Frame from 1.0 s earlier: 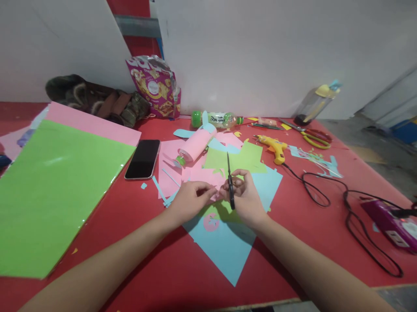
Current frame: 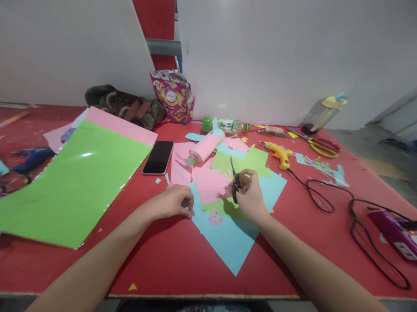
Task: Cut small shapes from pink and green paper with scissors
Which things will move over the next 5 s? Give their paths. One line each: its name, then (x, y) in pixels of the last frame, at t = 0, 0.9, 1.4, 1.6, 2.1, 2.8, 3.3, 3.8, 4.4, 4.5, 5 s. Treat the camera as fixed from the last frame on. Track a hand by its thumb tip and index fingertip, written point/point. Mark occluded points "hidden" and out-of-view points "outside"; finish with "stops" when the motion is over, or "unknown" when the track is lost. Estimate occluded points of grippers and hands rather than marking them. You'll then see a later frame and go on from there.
black-handled scissors: (235, 180) (240, 176) (242, 175) (240, 176) (237, 177) (235, 180) (243, 178) (239, 183) (234, 185) (234, 185) (246, 180)
pink paper with round cutouts: (212, 180) (212, 180) (213, 181) (212, 182) (213, 183) (212, 182) (217, 156) (228, 172) (230, 171) (229, 171) (226, 169)
left hand: (192, 215)/(189, 212) (198, 190)/(201, 180) (202, 193)/(205, 184) (203, 196)/(207, 184) (206, 179)/(211, 171) (203, 175)/(210, 170) (208, 160)/(209, 160) (230, 188)/(230, 184) (228, 193)/(229, 187) (227, 193)/(228, 188) (228, 181)/(226, 176)
right hand: (229, 188)/(239, 175) (231, 182)/(244, 172) (233, 181)/(246, 172) (233, 182)/(245, 173) (232, 185)/(241, 174) (232, 186)/(239, 175) (235, 186)/(249, 175) (233, 187)/(245, 176) (235, 191)/(242, 178) (235, 192)/(241, 179) (236, 184)/(252, 175)

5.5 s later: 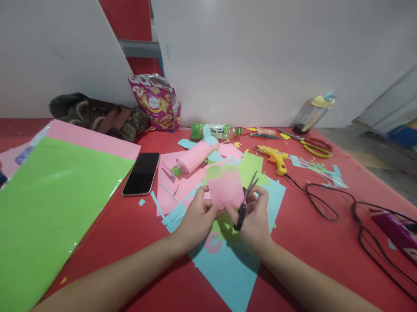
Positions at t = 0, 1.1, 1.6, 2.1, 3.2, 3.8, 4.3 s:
black-handled scissors: (245, 199) (243, 196) (230, 199) (222, 210) (221, 209) (219, 212) (217, 214)
pink paper with round cutouts: (225, 187) (225, 187) (198, 157) (205, 165) (209, 168) (214, 170) (216, 174)
left hand: (224, 201)/(220, 191) (224, 204)/(224, 213) (203, 176)/(203, 184) (211, 187)/(211, 194) (208, 189)/(207, 197) (203, 191)/(202, 198) (198, 190)/(194, 196)
right hand: (226, 204)/(247, 193) (225, 205)/(244, 191) (223, 201)/(231, 203) (218, 218)/(223, 213) (215, 220)/(226, 215) (210, 225)/(227, 219) (207, 230)/(225, 219)

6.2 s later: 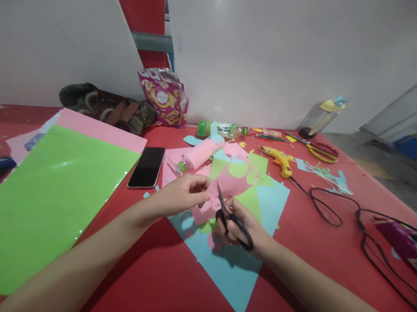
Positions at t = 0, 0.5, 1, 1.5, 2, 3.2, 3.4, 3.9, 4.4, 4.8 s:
black-handled scissors: (225, 211) (224, 211) (224, 211) (224, 211) (240, 198) (238, 202) (238, 201) (239, 200) (243, 197) (245, 197)
pink paper with round cutouts: (231, 179) (229, 185) (228, 193) (214, 194) stops
small pink paper circle: hidden hidden (208, 186) (208, 185) (218, 208) (222, 212) stops
left hand: (212, 195)/(200, 198) (210, 189)/(202, 195) (205, 185)/(202, 188) (207, 182)/(202, 188) (214, 204)/(211, 210) (225, 209)/(213, 218) (225, 209)/(212, 218) (225, 207)/(215, 218) (223, 204)/(216, 215) (226, 207)/(214, 219)
right hand: (229, 222)/(228, 216) (227, 226)/(231, 217) (223, 227)/(230, 218) (223, 226)/(230, 217) (223, 211)/(239, 205) (219, 215)/(238, 205) (219, 215)/(238, 205) (220, 213)/(239, 203) (223, 207)/(242, 201) (226, 204)/(244, 200)

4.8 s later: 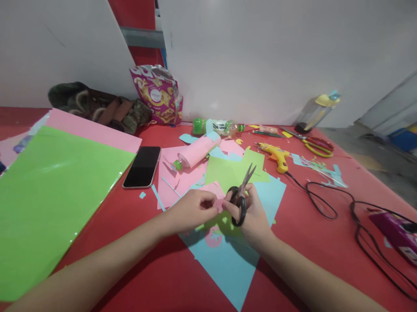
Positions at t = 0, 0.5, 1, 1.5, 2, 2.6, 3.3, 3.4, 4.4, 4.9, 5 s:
black-handled scissors: (240, 193) (239, 194) (230, 196) (219, 210) stops
small pink paper circle: (219, 205) (220, 205) (210, 185) (208, 184) (207, 182) (208, 184) stops
left hand: (222, 203)/(210, 216) (222, 205)/(213, 215) (212, 184)/(205, 194) (209, 183)/(204, 192) (209, 181)/(202, 193) (209, 183)/(202, 195) (210, 184)/(204, 195) stops
right hand: (222, 200)/(240, 196) (221, 205)/(239, 197) (226, 205)/(233, 201) (223, 226)/(224, 216) (225, 224)/(226, 216) (224, 226)/(225, 217) (226, 225)/(225, 217) stops

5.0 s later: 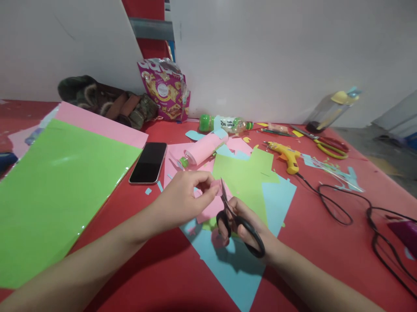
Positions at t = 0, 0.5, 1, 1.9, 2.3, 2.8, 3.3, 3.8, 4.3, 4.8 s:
black-handled scissors: (228, 211) (228, 211) (227, 210) (227, 210) (227, 210) (227, 210) (227, 210) (227, 210) (227, 209) (248, 194)
small pink paper circle: (218, 186) (217, 187) (217, 186) (217, 187) (218, 188) (217, 189) (216, 188) (217, 188) (218, 189) (228, 201)
left hand: (220, 186)/(213, 197) (219, 186)/(211, 199) (219, 185)/(211, 198) (223, 187)/(214, 199) (223, 188)/(214, 201) (222, 190)/(212, 202) (223, 189)/(212, 201) (224, 190)/(212, 202) (225, 187)/(214, 202) (229, 199)/(226, 211)
right hand: (240, 228)/(233, 220) (237, 227)/(234, 219) (238, 228)/(234, 220) (239, 228)/(234, 220) (241, 231)/(234, 221) (239, 230)/(234, 220) (237, 229)/(234, 221) (237, 231)/(234, 220) (238, 228)/(233, 219) (232, 203)/(247, 201)

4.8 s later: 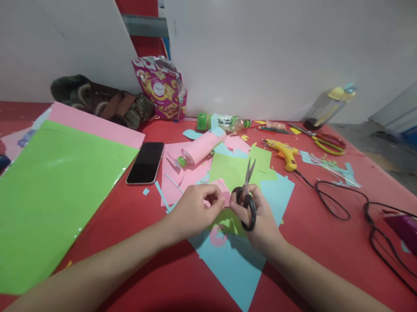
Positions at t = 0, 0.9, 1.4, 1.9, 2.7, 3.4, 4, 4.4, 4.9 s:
black-handled scissors: (246, 192) (238, 195) (225, 208) (224, 209) (225, 209) stops
small pink paper circle: (225, 199) (222, 203) (208, 179) (212, 184) (216, 189) (219, 190) (221, 192) stops
left hand: (227, 197)/(223, 209) (223, 200)/(214, 213) (210, 178)/(202, 190) (216, 185)/(206, 197) (221, 189)/(208, 204) (225, 187)/(213, 205) (223, 190)/(215, 206) stops
right hand: (230, 201)/(245, 198) (223, 208)/(240, 200) (232, 222)/(231, 213) (229, 224)/(231, 215) (234, 225)/(232, 216) stops

